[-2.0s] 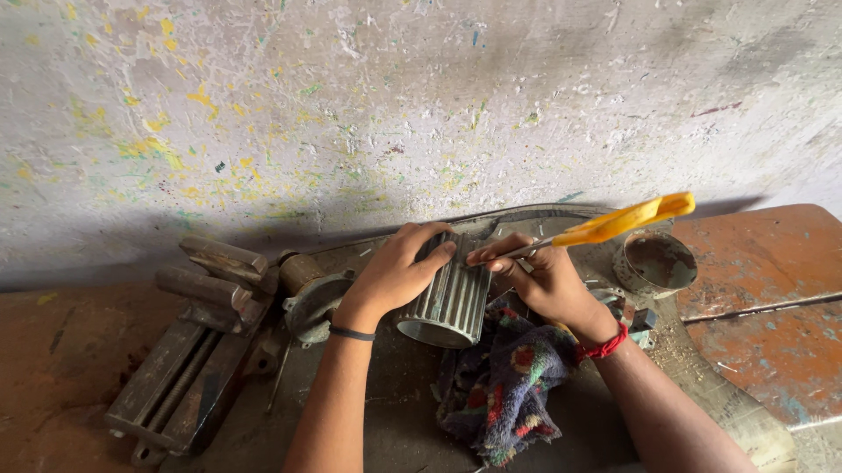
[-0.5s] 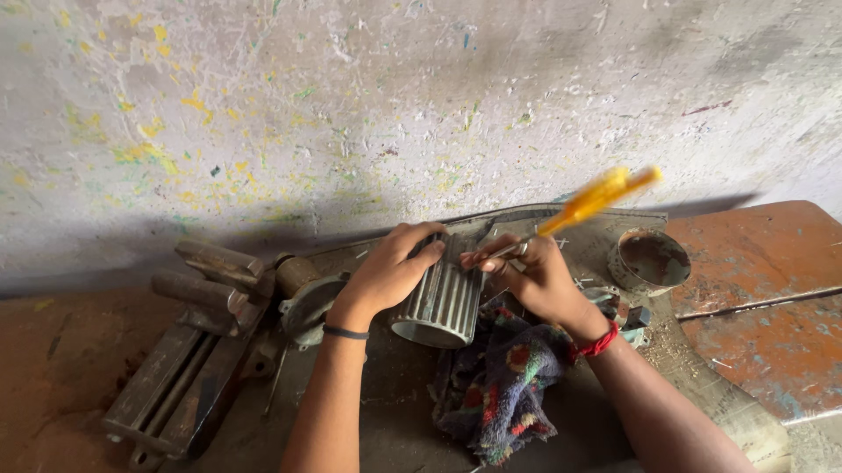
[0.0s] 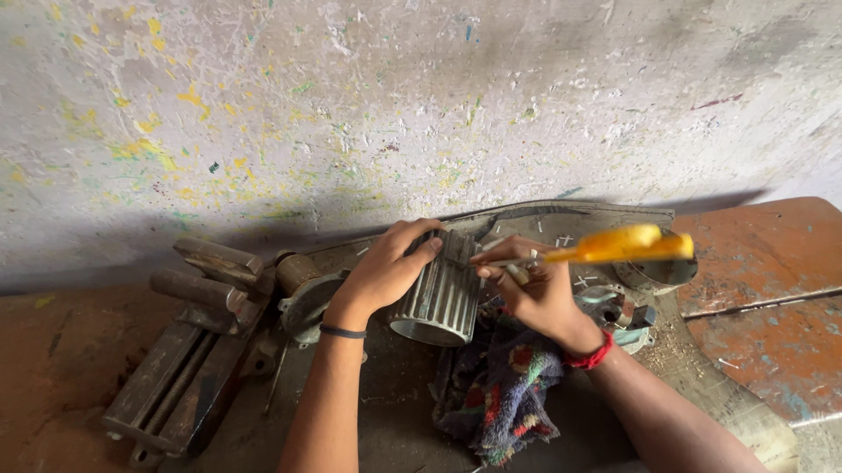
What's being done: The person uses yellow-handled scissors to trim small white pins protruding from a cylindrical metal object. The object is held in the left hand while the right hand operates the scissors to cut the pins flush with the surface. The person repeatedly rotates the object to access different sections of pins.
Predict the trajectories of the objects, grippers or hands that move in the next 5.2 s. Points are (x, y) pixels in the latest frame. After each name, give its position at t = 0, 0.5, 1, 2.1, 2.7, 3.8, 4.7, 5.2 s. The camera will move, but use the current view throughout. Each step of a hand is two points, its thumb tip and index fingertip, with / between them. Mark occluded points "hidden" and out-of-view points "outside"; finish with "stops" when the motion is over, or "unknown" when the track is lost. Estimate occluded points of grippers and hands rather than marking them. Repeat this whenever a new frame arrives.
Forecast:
yellow-handled scissors: (581, 252) (582, 313) (590, 312) (582, 252) (533, 186) (524, 172) (538, 180) (533, 185)
right hand: (490, 269)/(484, 266) (479, 280)/(483, 277) (476, 288)/(486, 295) (476, 286)/(478, 283) (464, 260)/(468, 264) (467, 253)/(470, 267) (469, 260)/(472, 264) (465, 272)/(467, 277)

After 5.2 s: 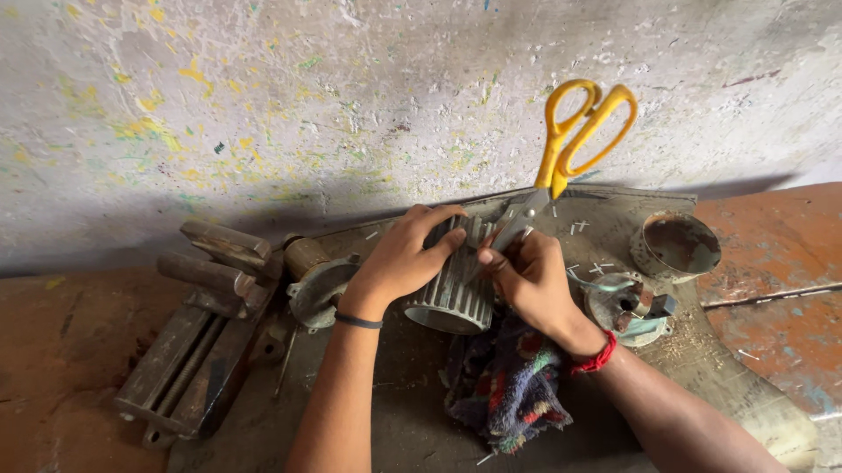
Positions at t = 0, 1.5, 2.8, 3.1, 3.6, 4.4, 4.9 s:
yellow-handled scissors: (554, 171) (514, 162) (605, 305) (616, 305) (609, 314) (592, 337) (614, 272)
right hand: (480, 262)/(481, 266) (473, 251)/(491, 265) (498, 271)/(510, 273) (496, 275)/(507, 280) (497, 274)/(500, 278) (503, 269)/(500, 275) (505, 275)/(503, 281)

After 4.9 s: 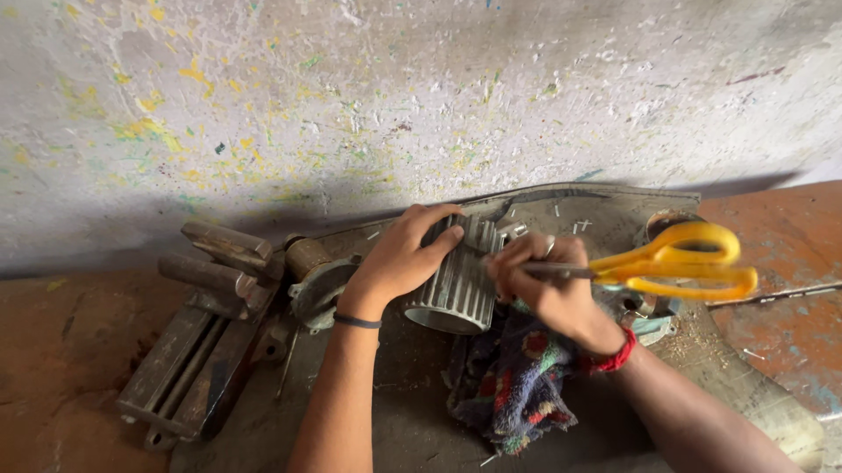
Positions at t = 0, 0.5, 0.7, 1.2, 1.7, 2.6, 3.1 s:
yellow-handled scissors: (612, 271) (612, 299) (616, 293) (587, 199) (515, 144) (535, 161) (567, 163)
right hand: (503, 275)/(501, 281) (499, 267)/(500, 271) (499, 269)/(501, 277) (487, 244)/(496, 230) (479, 231)/(484, 228) (480, 246)/(486, 245) (485, 239)/(488, 237)

